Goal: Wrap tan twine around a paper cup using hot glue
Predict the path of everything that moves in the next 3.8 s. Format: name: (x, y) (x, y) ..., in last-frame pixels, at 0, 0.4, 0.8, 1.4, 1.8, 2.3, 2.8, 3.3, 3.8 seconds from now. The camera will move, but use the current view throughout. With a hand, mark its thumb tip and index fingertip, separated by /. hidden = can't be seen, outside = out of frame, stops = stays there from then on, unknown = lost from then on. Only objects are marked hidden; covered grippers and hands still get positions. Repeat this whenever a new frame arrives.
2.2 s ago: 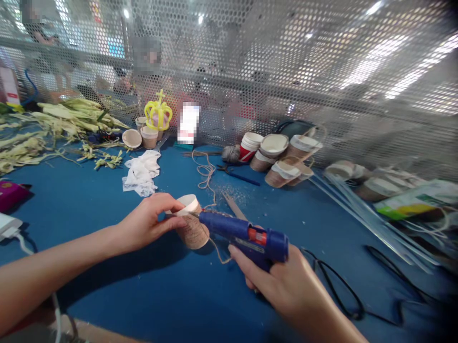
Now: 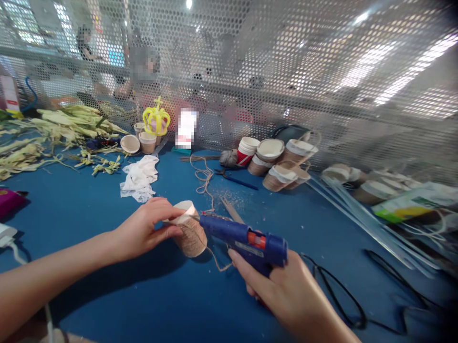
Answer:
blue hot glue gun: (247, 242) (246, 240) (238, 251) (243, 245) (247, 236) (243, 245) (248, 231) (249, 232) (247, 238)
right hand: (232, 250)/(232, 259) (231, 251)/(227, 252) (225, 255)/(225, 263) (230, 252)/(229, 262) (232, 244)/(240, 258) (227, 252)/(231, 265) (232, 241)/(244, 262) (232, 240)/(246, 266) (230, 248)/(246, 274)

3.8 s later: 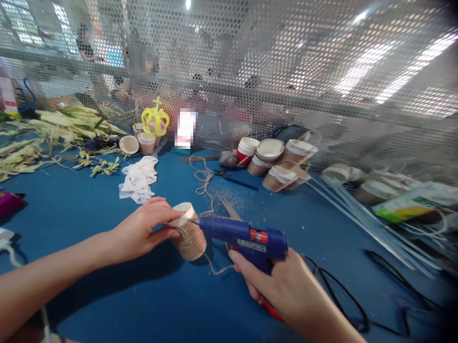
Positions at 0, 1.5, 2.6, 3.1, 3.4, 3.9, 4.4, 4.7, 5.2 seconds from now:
twine-wrapped paper cup: (188, 233) (188, 235) (185, 253) (185, 259) (184, 264) (187, 262) (185, 266) (182, 268) (185, 231)
blue hot glue gun: (246, 240) (257, 200) (261, 210) (261, 210) (261, 210) (261, 210) (261, 210) (261, 210) (261, 206)
tan twine strand: (213, 271) (213, 271) (209, 213) (208, 213) (209, 211) (202, 214) (200, 216) (199, 215) (209, 207)
left hand: (178, 229)/(188, 220) (178, 229)/(188, 225) (175, 241)/(184, 240) (174, 244)/(180, 244) (177, 249)/(178, 245) (183, 255)/(188, 244) (186, 255)/(186, 252) (187, 251)/(184, 256) (176, 228)/(173, 232)
right hand: (230, 250)/(246, 276) (250, 195)/(258, 206) (209, 230)/(209, 240) (206, 234)/(211, 245) (208, 236)/(216, 248) (202, 240)/(212, 251) (199, 243)/(207, 251) (194, 248)/(203, 259) (258, 204)/(263, 204)

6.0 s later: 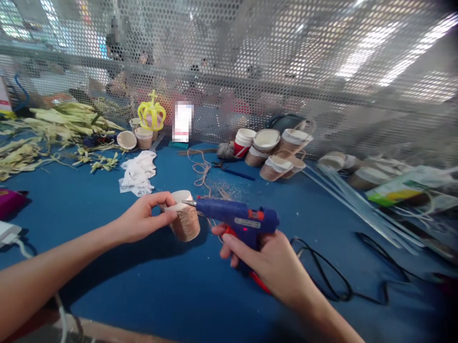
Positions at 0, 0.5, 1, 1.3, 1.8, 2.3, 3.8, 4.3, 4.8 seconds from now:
blue hot glue gun: (240, 220) (234, 234) (234, 238) (237, 234) (239, 233) (240, 231) (233, 238) (232, 238) (238, 227)
right hand: (222, 230)/(217, 232) (220, 237)/(215, 237) (223, 238)/(218, 242) (225, 233)/(221, 241) (222, 233)/(218, 234) (222, 230)/(215, 230) (222, 239)/(218, 245) (221, 241)/(218, 244) (225, 229)/(220, 228)

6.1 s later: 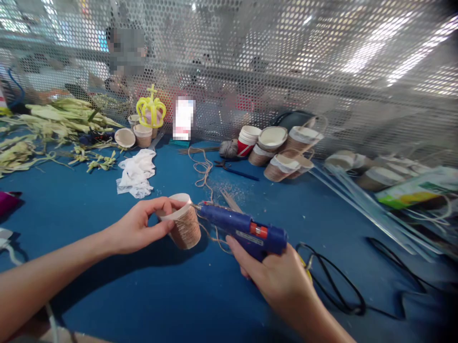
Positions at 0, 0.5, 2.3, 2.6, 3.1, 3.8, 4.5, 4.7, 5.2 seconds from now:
twine-wrapped paper cup: (183, 224) (183, 223) (182, 223) (181, 223) (180, 227) (180, 233) (182, 249) (182, 256) (179, 270)
blue hot glue gun: (245, 232) hidden (245, 230) (246, 214) (262, 189) (262, 201) stops
tan twine strand: (213, 239) (213, 239) (213, 239) (213, 239) (213, 239) (200, 220) (203, 218) (203, 219) (201, 222)
left hand: (177, 218)/(166, 227) (176, 218)/(164, 226) (175, 220)/(162, 226) (173, 220)/(161, 223) (171, 222)/(159, 224) (176, 227)/(165, 232) (181, 237)/(164, 241) (178, 242)/(161, 243) (169, 248)/(155, 242)

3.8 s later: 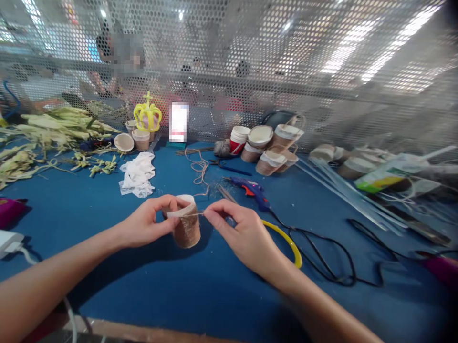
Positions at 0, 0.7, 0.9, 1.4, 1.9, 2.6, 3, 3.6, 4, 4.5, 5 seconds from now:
twine-wrapped paper cup: (185, 223) (188, 235) (189, 240) (188, 252) (188, 252) (196, 243) (195, 245) (194, 245) (193, 237) (187, 218) (187, 219)
blue hot glue gun: (253, 192) (253, 192) (253, 192) (253, 192) (253, 192) (253, 192) (253, 192) (253, 192) (253, 192) (254, 186) (255, 173)
tan twine strand: (202, 212) (204, 210) (204, 211) (203, 213) (203, 216) (198, 204) (197, 203) (197, 203) (204, 214) (209, 229) (209, 229)
left hand: (181, 218)/(172, 223) (187, 225)/(172, 231) (185, 228)/(170, 231) (178, 232)/(164, 230) (176, 227)/(172, 228) (191, 238)/(191, 233) (192, 237)/(188, 240) (194, 233)/(185, 241) (190, 228)/(185, 235) (181, 216)/(176, 223) (179, 217)/(173, 223)
right hand: (207, 210)/(206, 219) (207, 210)/(211, 224) (206, 211)/(210, 222) (207, 216)/(214, 226) (209, 221)/(216, 229) (203, 226)/(214, 236) (203, 227)/(211, 239) (200, 226)/(208, 238) (205, 226)/(207, 224) (248, 188)/(251, 196) (250, 187)/(253, 186)

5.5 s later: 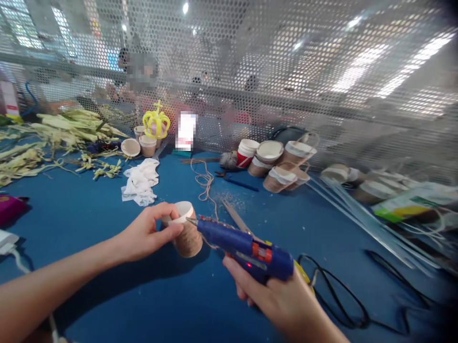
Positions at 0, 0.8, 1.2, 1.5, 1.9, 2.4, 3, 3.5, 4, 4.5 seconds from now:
blue hot glue gun: (248, 252) (242, 254) (240, 256) (245, 249) (246, 247) (246, 246) (243, 253) (243, 251) (248, 238) (247, 238)
right hand: (223, 256)/(230, 260) (227, 255)/(223, 264) (225, 260)/(223, 261) (227, 251)/(226, 258) (226, 253)/(229, 254) (232, 251)/(228, 262) (229, 271)/(225, 266) (227, 262)/(227, 268) (229, 244)/(238, 263) (228, 246)/(238, 267)

